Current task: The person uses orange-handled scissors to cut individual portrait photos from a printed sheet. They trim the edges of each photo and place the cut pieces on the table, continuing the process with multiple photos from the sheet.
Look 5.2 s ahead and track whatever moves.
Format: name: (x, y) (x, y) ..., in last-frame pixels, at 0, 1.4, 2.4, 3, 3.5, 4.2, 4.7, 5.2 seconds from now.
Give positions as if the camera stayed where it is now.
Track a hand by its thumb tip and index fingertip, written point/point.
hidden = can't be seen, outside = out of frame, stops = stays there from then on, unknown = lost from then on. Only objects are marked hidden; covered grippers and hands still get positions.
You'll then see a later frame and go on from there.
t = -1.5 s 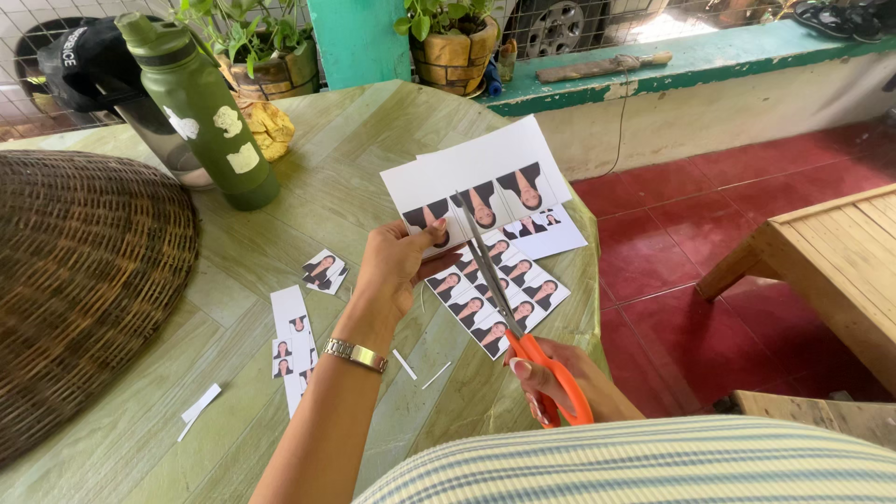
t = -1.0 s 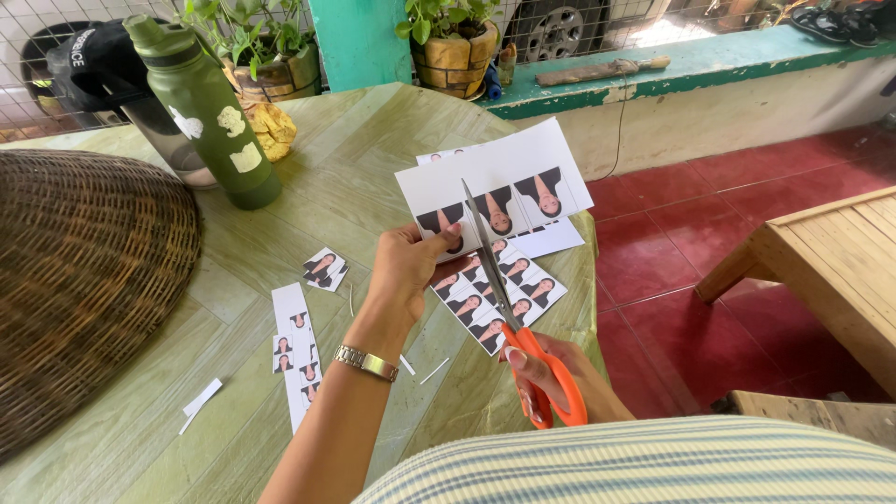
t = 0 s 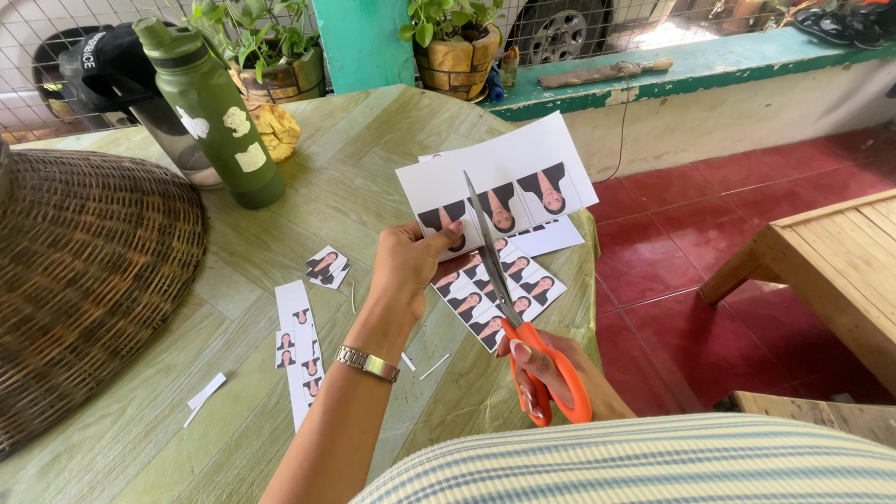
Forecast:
orange-handled scissors: (510, 309) (510, 308) (511, 307) (508, 306) (509, 307) (488, 293) (473, 298) (489, 283)
white strip of large portrait photos: (497, 186) (495, 182) (495, 179) (490, 183) (491, 185) (490, 225) (461, 279) (461, 279)
single portrait photo: hidden hidden hidden hidden hidden hidden (415, 255) (426, 198)
left hand: (457, 223)/(461, 235) (459, 218)/(463, 229) (461, 216)/(464, 229) (460, 216)/(463, 227) (460, 219)/(458, 232) (457, 258)/(454, 262) (427, 260)/(427, 264) (440, 205)/(445, 214)
right hand: (519, 342)/(503, 356) (516, 335)/(503, 355) (513, 332)/(506, 358) (510, 338)/(512, 365) (507, 341)/(509, 363) (491, 309)/(486, 342) (474, 313)/(471, 346) (495, 305)/(483, 329)

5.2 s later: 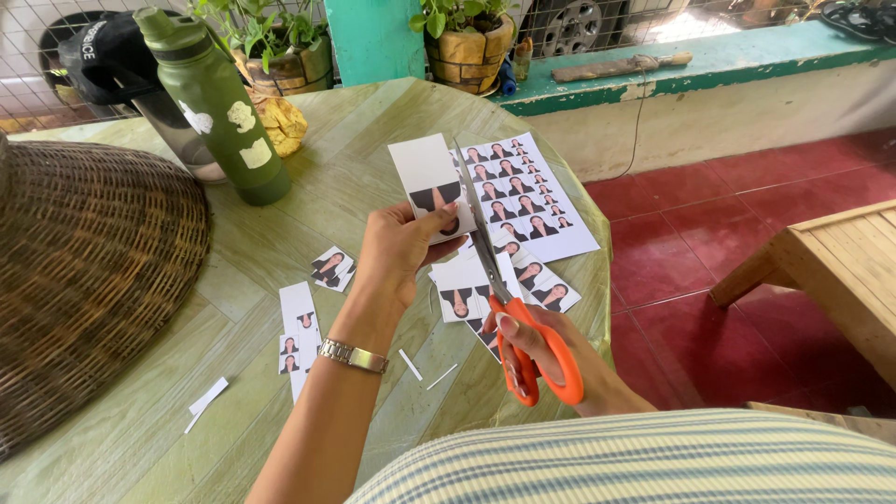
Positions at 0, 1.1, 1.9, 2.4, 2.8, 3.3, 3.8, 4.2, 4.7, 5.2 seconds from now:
single portrait photo: (435, 199) (445, 195) (420, 183) (443, 185) (446, 186) stops
left hand: (450, 206)/(455, 215) (461, 198)/(464, 210) (428, 193)/(426, 193) (451, 191)/(460, 199) (456, 194)/(466, 198) (457, 193)/(467, 197) (461, 191)/(469, 198) (462, 190)/(472, 192) stops
right hand: (506, 311)/(492, 335) (512, 318)/(507, 350) (514, 334)/(495, 350) (514, 315)/(491, 340) (518, 309)/(495, 340) (522, 310)/(498, 341) (522, 308)/(501, 340) (518, 309)/(503, 343) (513, 313)/(523, 359) (511, 315)/(526, 355)

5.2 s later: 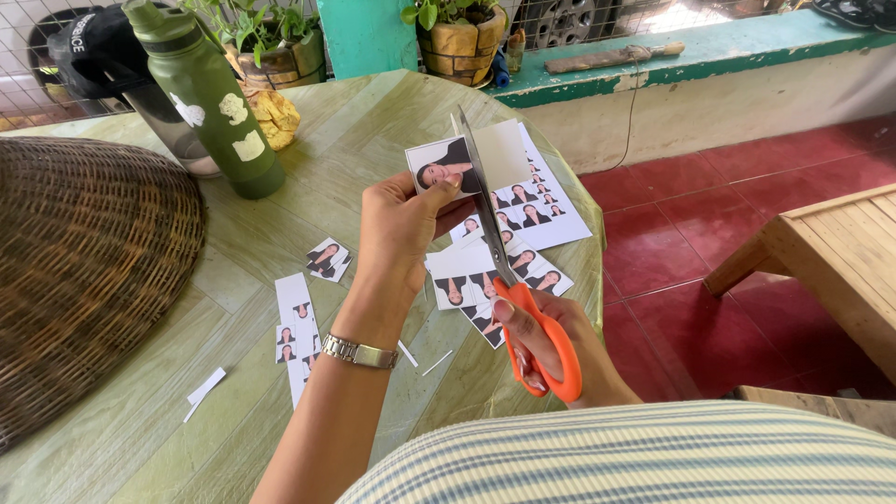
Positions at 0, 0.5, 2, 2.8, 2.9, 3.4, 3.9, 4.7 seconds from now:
orange-handled scissors: (504, 273) (493, 272) (503, 251) (507, 248) (506, 249) (509, 248) (508, 249) (517, 208)
single portrait photo: (442, 169) (432, 176) (443, 146) (450, 143) (451, 143) (455, 137) (455, 137) (447, 160)
blank white square paper offcut: hidden (485, 160) (486, 317) stops
left hand: (452, 177)/(463, 178) (442, 186)/(451, 178) (457, 164)/(464, 169) (465, 163)/(471, 166) (466, 162)/(472, 166) (470, 157)/(477, 163) (469, 157)/(476, 162) (429, 177)/(434, 175)
right hand: (503, 300)/(519, 340) (483, 304)/(488, 326) (525, 268)/(485, 301) (525, 268)/(488, 298) (527, 269)/(489, 299) (516, 273)/(492, 300) (510, 277)/(493, 300) (521, 227)/(516, 279)

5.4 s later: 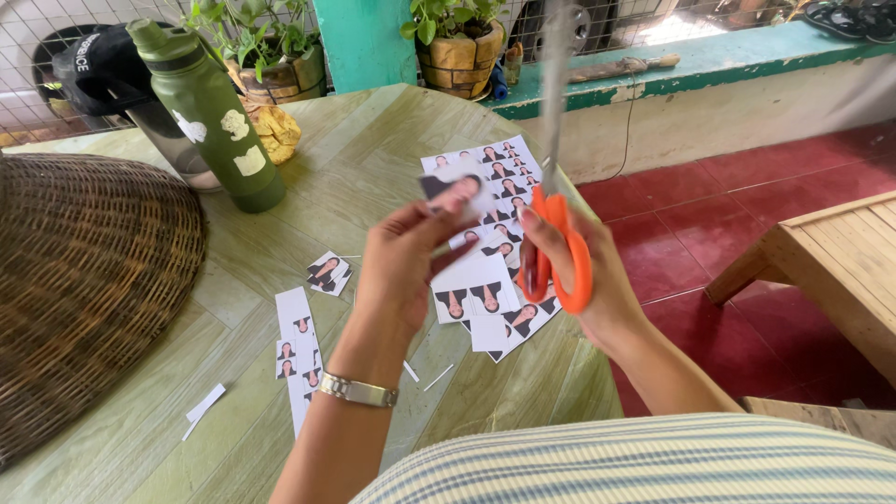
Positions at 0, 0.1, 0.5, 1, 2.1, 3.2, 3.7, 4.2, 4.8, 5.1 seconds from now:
orange-handled scissors: (549, 182) (518, 234) (514, 269) (515, 264) (517, 263) (517, 265) (517, 265) (512, 269) (542, 281) (553, 282)
single portrait photo: (455, 192) (433, 168) (448, 161) (450, 158) (450, 156) (450, 156) (451, 156) (446, 162) (317, 268) (323, 272)
left hand: (448, 207)/(455, 206) (432, 183)/(440, 184) (445, 172)/(455, 175) (447, 171)/(458, 168) (446, 166)/(457, 163) (447, 167)/(458, 162) (448, 166)/(459, 160) (441, 173)/(452, 169) (319, 260)/(300, 278) (442, 296)/(406, 247)
right hand: (529, 213)/(526, 231) (536, 261)/(501, 290) (546, 292)/(502, 321) (542, 286)/(503, 318) (544, 282)/(502, 317) (533, 287)/(506, 322) (524, 290)/(508, 325) (508, 302)/(508, 325) (540, 303)/(536, 331) (551, 306)/(547, 334)

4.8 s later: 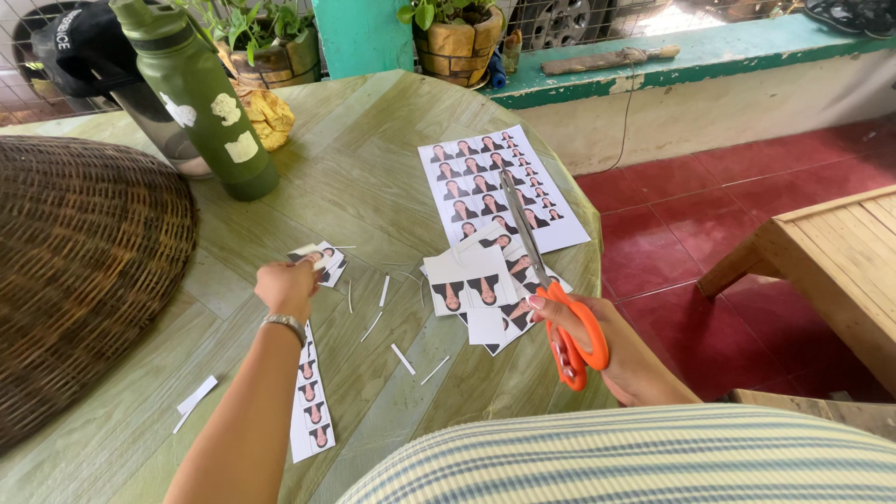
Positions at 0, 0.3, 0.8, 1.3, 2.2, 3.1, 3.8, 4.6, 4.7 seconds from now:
orange-handled scissors: (540, 276) (551, 276) (551, 276) (523, 251) (496, 214) (529, 301) (522, 282) stops
white strip of large portrait photos: (469, 279) (469, 279) (459, 287) (422, 298) (439, 260) (436, 120) (480, 117) stops
cut sheet with a grid of small portraits: (517, 279) (517, 279) (502, 283) (458, 286) (470, 299) stops
left hand: (313, 252)/(293, 271) (437, 289)/(401, 240) (450, 298)/(433, 265) (405, 275)/(395, 265) (424, 236)/(369, 209) (434, 159)/(442, 173) (471, 161)/(481, 176) stops
right hand: (538, 298)/(534, 325) (549, 300)/(544, 329) (544, 300)/(541, 329) (501, 285)/(518, 261) (476, 253)/(495, 233) (546, 335)/(518, 345) (528, 319)/(504, 329) stops

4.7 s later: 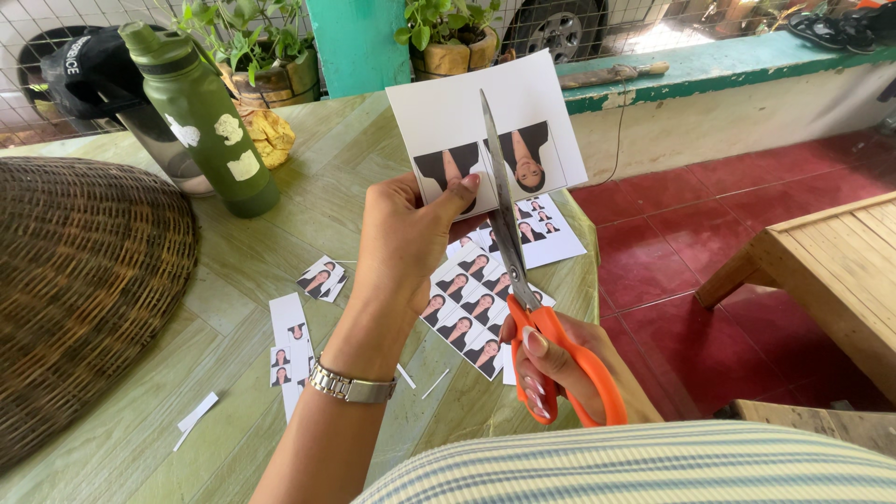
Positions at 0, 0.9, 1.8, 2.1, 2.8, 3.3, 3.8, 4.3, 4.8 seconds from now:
orange-handled scissors: (522, 291) (523, 293) (524, 293) (524, 294) (508, 284) (481, 280) (489, 268) (502, 262) (504, 260)
white strip of large portrait photos: (487, 137) (488, 139) (488, 134) (486, 136) (477, 167) (440, 171) (472, 178) (492, 185) (497, 183)
left hand: (473, 174)/(480, 189) (475, 177)/(481, 185) (476, 173)/(484, 180) (477, 174)/(481, 186) (469, 200)/(472, 212) (393, 187)/(386, 177) (418, 167)/(425, 168) (443, 160)/(453, 164) (443, 154)/(453, 162)
right hand: (530, 325)/(505, 340) (530, 326)/(507, 342) (530, 332)/(510, 344) (526, 334)/(510, 349) (508, 314)/(500, 341) (480, 304)/(500, 346) (499, 291)/(483, 322) (518, 283)/(488, 315) (523, 283)/(490, 317)

